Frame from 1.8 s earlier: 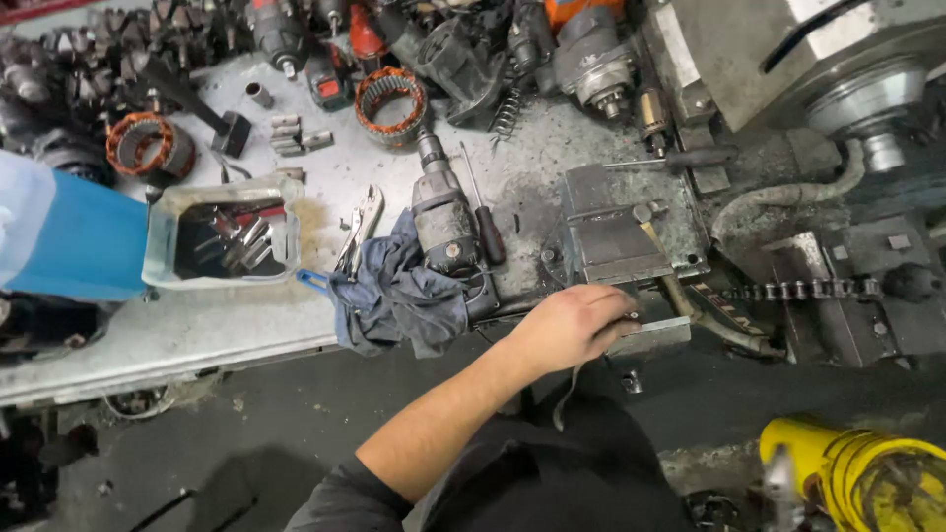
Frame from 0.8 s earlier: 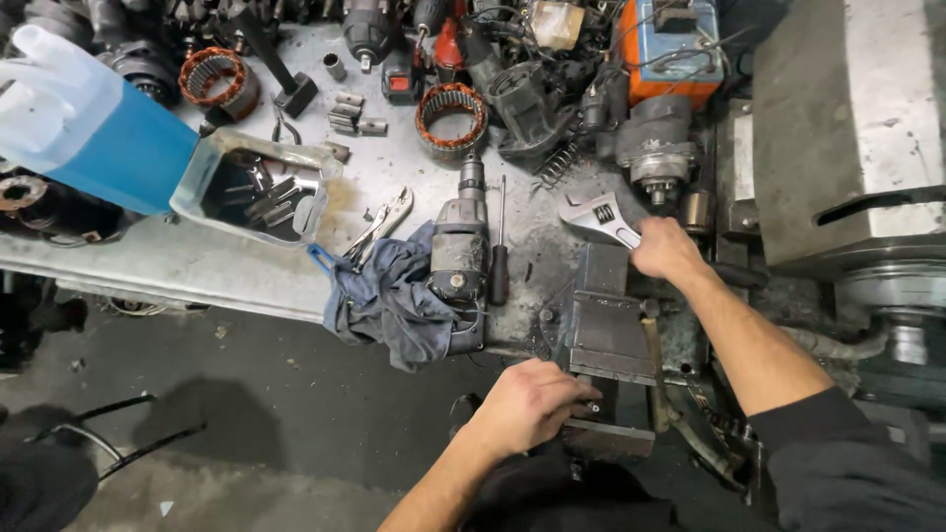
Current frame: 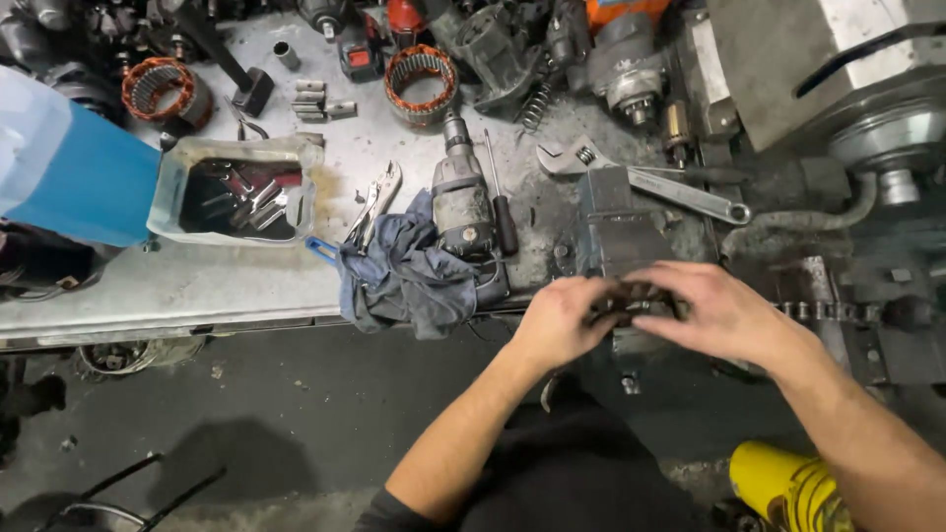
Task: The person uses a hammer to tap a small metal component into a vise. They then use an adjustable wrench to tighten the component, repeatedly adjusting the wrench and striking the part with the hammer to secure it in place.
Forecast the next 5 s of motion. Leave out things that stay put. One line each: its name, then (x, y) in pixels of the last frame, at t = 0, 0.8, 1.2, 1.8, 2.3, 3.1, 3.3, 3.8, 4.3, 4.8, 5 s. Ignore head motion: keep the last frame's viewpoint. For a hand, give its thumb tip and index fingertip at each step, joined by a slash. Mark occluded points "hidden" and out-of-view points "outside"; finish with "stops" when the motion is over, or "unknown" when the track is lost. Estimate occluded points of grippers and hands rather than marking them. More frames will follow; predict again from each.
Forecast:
ball-peen hammer with wooden handle: (686, 264) (686, 264) (686, 264) (686, 264) (686, 264) (686, 264) (681, 269) (758, 299) (758, 377) (833, 382) (740, 378)
left hand: (616, 319)/(617, 292) (667, 323)/(673, 311) (667, 330)/(667, 300) (661, 321)/(665, 299) (658, 317)/(662, 301) (646, 321)/(644, 289) (654, 316)/(647, 296) (663, 321)/(662, 289) (652, 327)/(647, 310) stops
right hand: (643, 331)/(631, 291) (648, 331)/(661, 310) (653, 328)/(658, 307) (652, 321)/(659, 305) (648, 315)/(656, 316) (719, 304)/(742, 288) (676, 304)/(709, 286) (734, 327)/(746, 322) (741, 417)/(761, 452) (772, 410)/(785, 434) (720, 411)/(756, 446)

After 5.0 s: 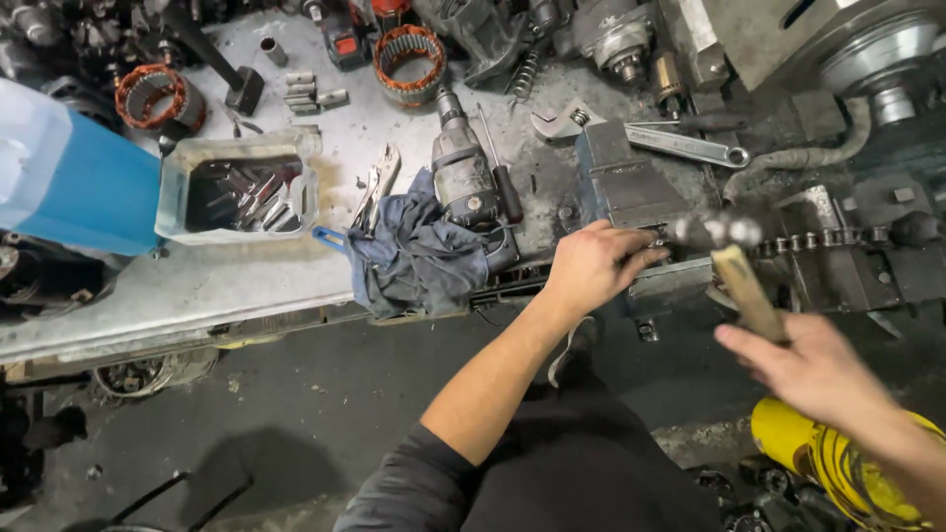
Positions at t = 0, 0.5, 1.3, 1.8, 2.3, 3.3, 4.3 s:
ball-peen hammer with wooden handle: (746, 293) (795, 265) (777, 277) (873, 259) (862, 255) (834, 280) (752, 307)
right hand: (731, 334)/(769, 364) (768, 337)/(807, 359) (769, 349)/(802, 366) (815, 327)/(842, 349) (789, 312)/(816, 333) (781, 308)/(796, 331) (745, 365)/(800, 379)

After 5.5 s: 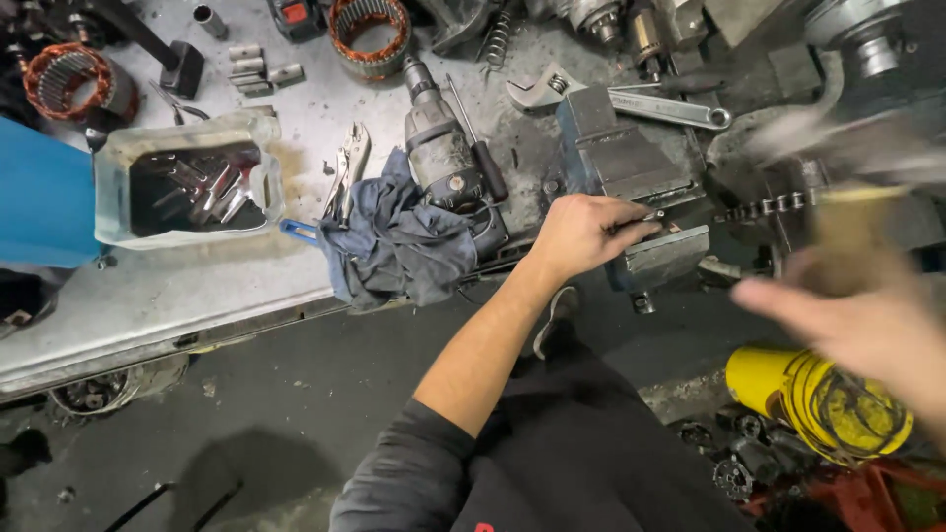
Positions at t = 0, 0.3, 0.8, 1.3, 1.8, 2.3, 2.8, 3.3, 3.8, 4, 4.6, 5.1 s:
ball-peen hammer with wooden handle: (853, 239) (896, 202) (895, 200) (759, 236) (748, 238) (773, 229) (804, 232) (795, 218) (724, 185) (693, 177) (667, 192) (667, 192)
small metal pin-like component: (656, 216) (649, 211) (649, 208) (650, 204) (649, 203) (645, 206) (645, 208) (635, 203) (637, 206) (636, 206) (639, 214) (639, 214)
left hand: (650, 229)/(645, 214) (647, 224)/(641, 210) (648, 222)/(640, 207) (644, 221)/(637, 204) (646, 217)/(638, 203) (642, 220)/(635, 206) (643, 223)/(638, 208) (625, 229)/(624, 191) (636, 222)/(633, 202) (632, 218)/(632, 203) (607, 242)/(588, 213) (535, 302)/(531, 295)
right hand: (755, 292)/(808, 306) (795, 291)/(832, 298) (787, 260)/(818, 272) (731, 288)/(768, 295) (727, 293)/(764, 304) (740, 288)/(775, 304) (763, 293)/(803, 312) (763, 281)/(786, 296) (719, 215)/(745, 217) (692, 204)/(716, 198) (628, 122)/(641, 104) (613, 126)/(632, 109)

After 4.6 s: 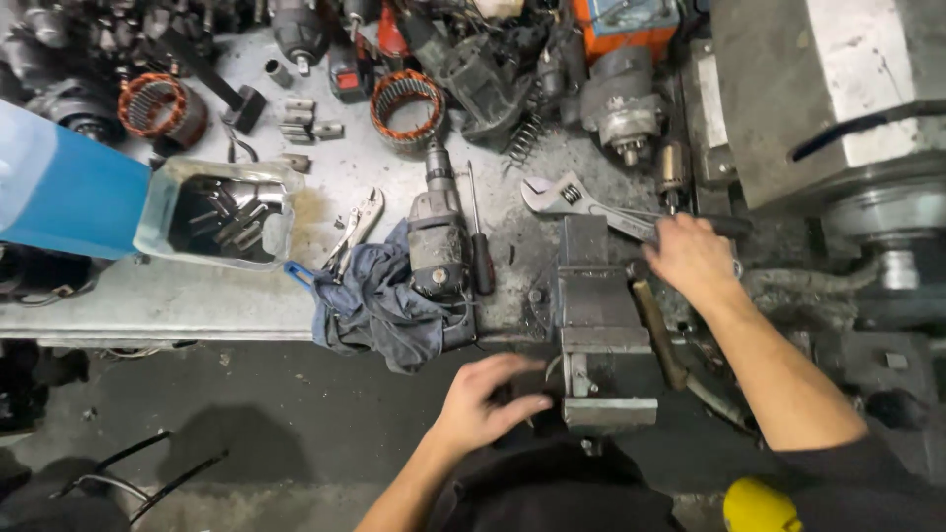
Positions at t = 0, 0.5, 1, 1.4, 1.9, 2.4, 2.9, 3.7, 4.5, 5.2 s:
large silver adjustable wrench: (624, 222) (627, 224) (708, 350) outside outside outside outside outside (688, 525) (696, 526)
left hand: (544, 406)/(536, 369) (474, 426)/(475, 415) (487, 432)/(491, 422) (603, 497)/(624, 493) (583, 500)/(602, 493) (629, 460)/(649, 453) (639, 433)/(663, 410) (672, 424)/(675, 382) (663, 427)/(670, 367) (669, 429)/(661, 383)
right hand: (648, 248)/(668, 232) (631, 247)/(658, 233) (718, 394)/(714, 396) outside outside/(584, 505) (638, 490)/(620, 487) (648, 474)/(645, 481) (665, 456)/(692, 479) (677, 453)/(671, 456) (688, 453)/(675, 445)

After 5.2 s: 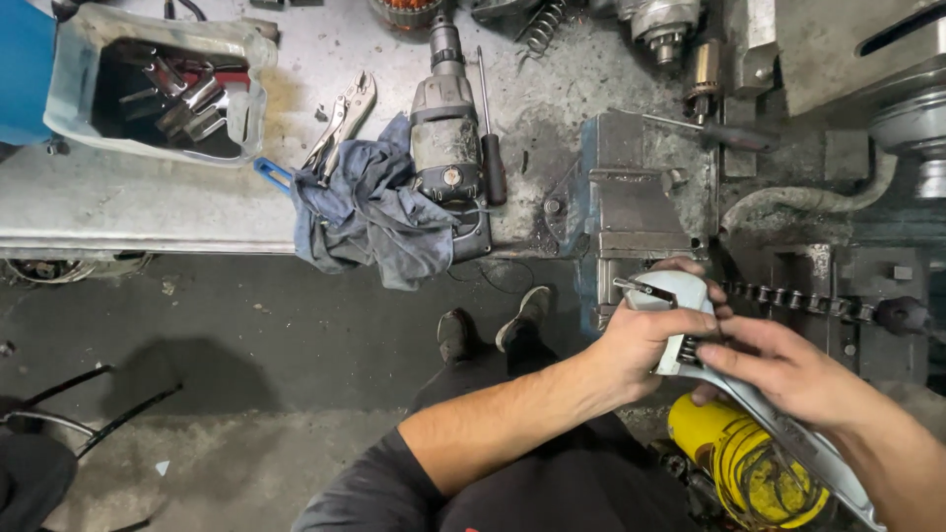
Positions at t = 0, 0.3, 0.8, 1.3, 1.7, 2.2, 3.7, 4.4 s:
large silver adjustable wrench: (757, 408) (758, 407) (746, 404) (739, 404) (732, 408) (668, 409) (513, 409) (505, 382)
left hand: (708, 325)/(697, 282) (695, 330)/(700, 273) (689, 326)/(690, 288) (681, 320)/(691, 286) (679, 315)/(682, 290) (612, 240)/(693, 295) (583, 368)/(567, 396) (583, 333)/(557, 376)
right hand: (706, 353)/(687, 348) (695, 346)/(685, 350) (695, 355)/(680, 361) (702, 367)/(678, 359) (774, 469)/(759, 452) (696, 504)/(681, 511) (617, 336)/(580, 337) (600, 312)/(577, 307)

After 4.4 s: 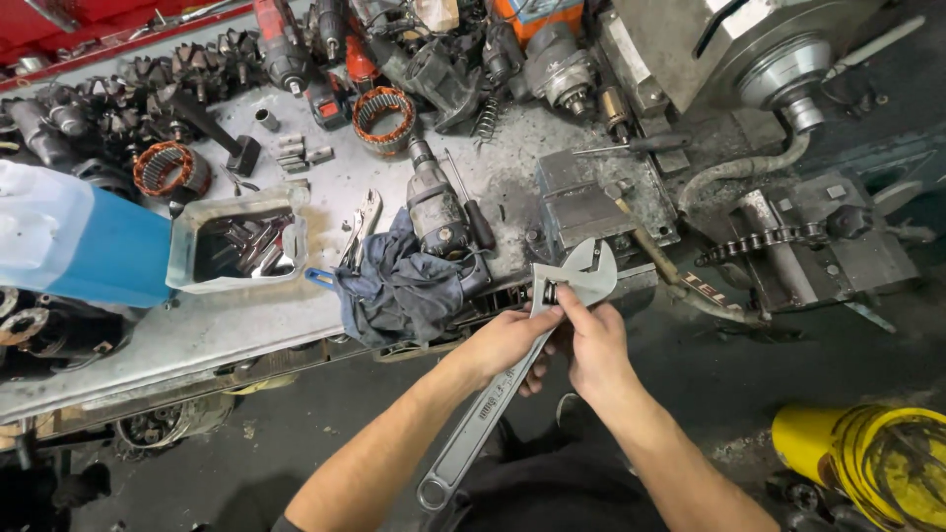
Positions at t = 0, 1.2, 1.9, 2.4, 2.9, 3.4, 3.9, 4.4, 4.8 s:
large silver adjustable wrench: (513, 369) (514, 370) (509, 369) (513, 363) (516, 373) (510, 365) (507, 355) (511, 327) (489, 274)
left hand: (558, 307)/(552, 352) (569, 304)/(557, 345) (563, 304)/(548, 342) (564, 303)/(550, 343) (566, 306)/(554, 347) (540, 357)/(531, 376) (515, 388)/(508, 383) (461, 387)/(453, 351) (427, 305)/(433, 280)
right hand: (569, 291)/(554, 297) (573, 287)/(565, 281) (565, 281)/(566, 272) (566, 286)/(568, 273) (597, 265)/(575, 267) (563, 276)/(563, 269) (558, 276)/(554, 267) (569, 258)/(561, 258) (661, 323)/(650, 319)

